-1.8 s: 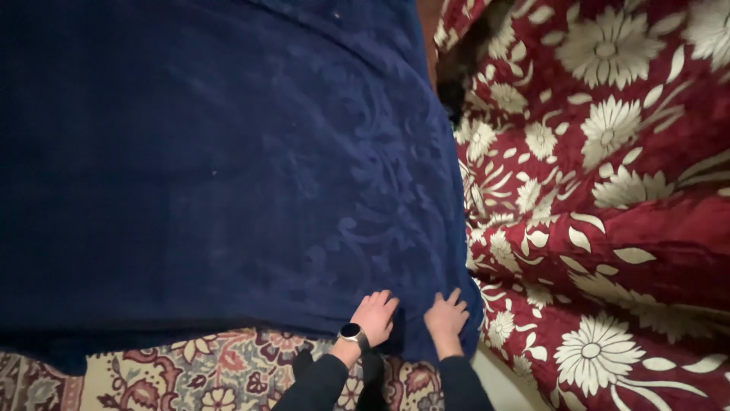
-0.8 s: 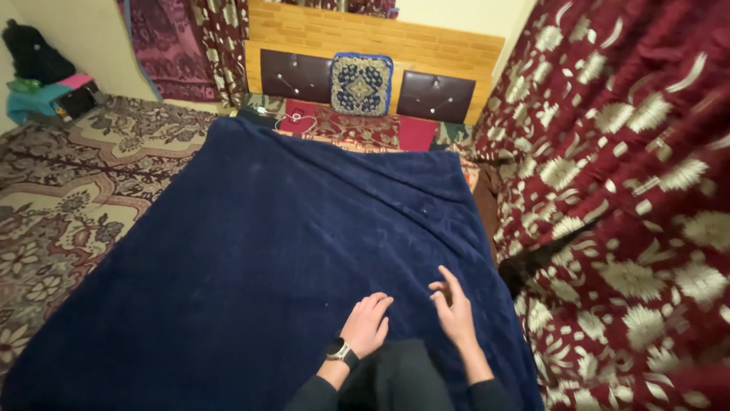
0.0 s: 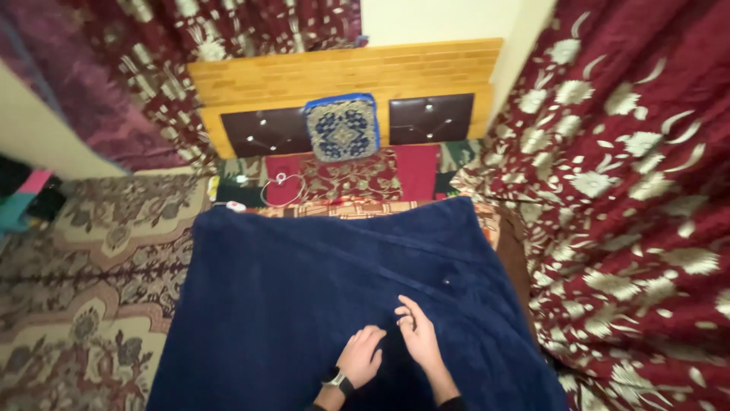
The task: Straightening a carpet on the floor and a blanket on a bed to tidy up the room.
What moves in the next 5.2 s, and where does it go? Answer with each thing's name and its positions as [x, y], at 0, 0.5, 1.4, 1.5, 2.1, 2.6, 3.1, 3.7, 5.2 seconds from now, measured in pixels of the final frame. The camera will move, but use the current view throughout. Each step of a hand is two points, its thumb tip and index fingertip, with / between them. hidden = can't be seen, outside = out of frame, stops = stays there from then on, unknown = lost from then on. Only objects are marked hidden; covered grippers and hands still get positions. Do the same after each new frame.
navy blue plush blanket: [331, 314] [331, 314] [331, 314] [331, 314] [331, 314] [331, 314] [411, 275] [441, 243] outside
left hand: [378, 351]/[386, 332] [379, 209]/[389, 200] [464, 107]/[475, 109] [473, 106]/[484, 111] [467, 119]/[470, 129] [461, 167]/[466, 177] [459, 209]/[473, 216] [542, 160]/[551, 170] [366, 116]/[351, 118]
right hand: [404, 316]/[399, 297] [422, 229]/[427, 214] [472, 136]/[487, 137] [480, 132]/[495, 135] [448, 125]/[455, 137] [439, 173]/[445, 187] [432, 199]/[436, 220] [480, 170]/[491, 185] [349, 106]/[345, 114]

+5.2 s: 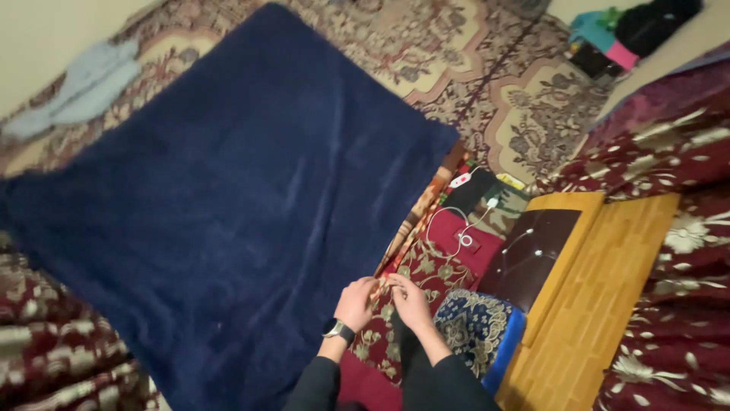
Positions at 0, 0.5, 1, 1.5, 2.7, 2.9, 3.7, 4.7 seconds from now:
navy blue plush blanket: [222, 200] [222, 200] [222, 200] [222, 200] [222, 200] [222, 200] [222, 200] [406, 109]
brown and orange patterned blanket: [416, 217] [416, 217] [416, 217] [416, 217] [416, 217] [416, 217] [416, 217] [443, 188]
left hand: [371, 299]/[380, 278] [487, 200]/[496, 190] [529, 122]/[540, 114] [563, 59]/[569, 55] [448, 41]/[442, 37] [438, 60]/[430, 59] [462, 154]/[468, 163] [490, 126]/[483, 141]
right hand: [396, 288]/[390, 274] [519, 196]/[513, 181] [574, 125]/[573, 112] [584, 55]/[584, 44] [450, 21]/[442, 23] [437, 34]/[429, 39] [466, 141]/[446, 145] [488, 118]/[474, 130]

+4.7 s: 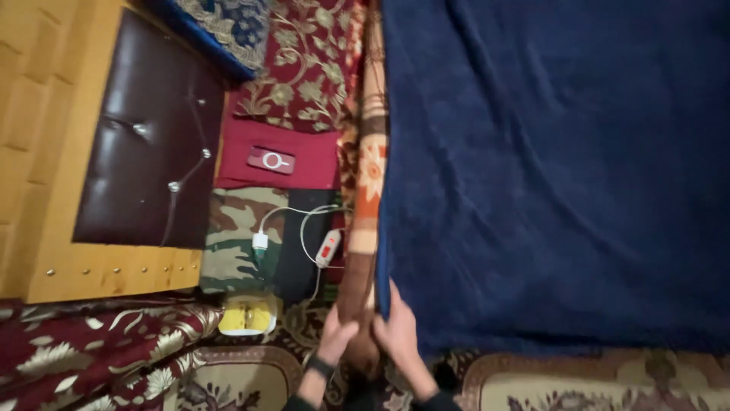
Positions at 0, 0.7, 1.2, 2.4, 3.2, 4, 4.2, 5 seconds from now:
navy blue plush blanket: [559, 171] [516, 185] [511, 176] [576, 196] [520, 233] [500, 228] [511, 226] [502, 108]
white charging cable with plug: [316, 226] [313, 229] [240, 177] [266, 159] stops
left hand: [360, 320]/[353, 294] [343, 298]/[342, 281] [252, 226]/[233, 207] [411, 286]/[418, 255] [366, 288]/[338, 275] [335, 299]/[340, 283] [328, 322]/[331, 299] outside/[563, 397]
right hand: [379, 316]/[388, 276] [401, 310]/[398, 282] [366, 275]/[358, 255] [461, 317]/[464, 293] [459, 327]/[451, 337] [427, 303]/[409, 302] [412, 302]/[394, 305] outside

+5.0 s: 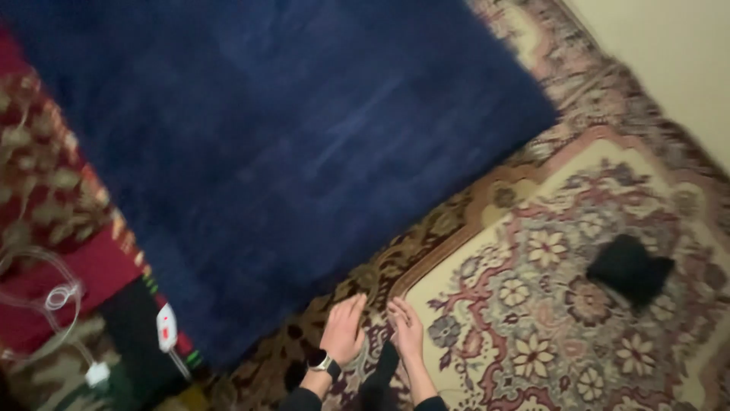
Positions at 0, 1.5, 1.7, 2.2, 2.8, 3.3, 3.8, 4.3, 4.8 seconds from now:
navy blue plush blanket: [274, 126] [274, 126] [274, 126] [274, 126] [274, 126] [469, 95] [455, 104] [493, 72] [457, 83]
left hand: [360, 324]/[366, 297] outside outside [663, 14]/[667, 5] [592, 94]/[580, 87] [589, 126]/[577, 125] [589, 112]/[578, 109] [596, 112]/[590, 113] [564, 122]/[551, 133]
right hand: [396, 310]/[394, 299] [700, 145]/[691, 146] [704, 99]/[696, 99] [639, 41]/[628, 37] [576, 106]/[559, 94] [571, 110]/[560, 106] [554, 123]/[549, 117] [608, 110]/[606, 109] [559, 90]/[551, 93]

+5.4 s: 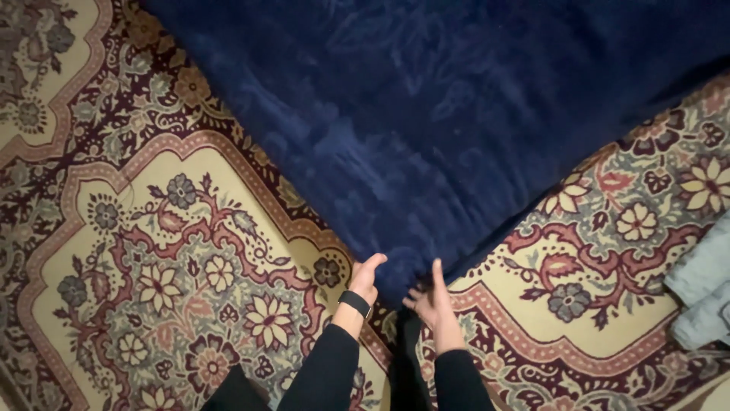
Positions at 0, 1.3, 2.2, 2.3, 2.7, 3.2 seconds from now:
navy blue plush blanket: [428, 97] outside stops
left hand: [388, 256]/[371, 258] [392, 293]/[383, 290] outside outside outside outside
right hand: [432, 247]/[420, 274] [432, 298]/[429, 273] outside outside outside outside

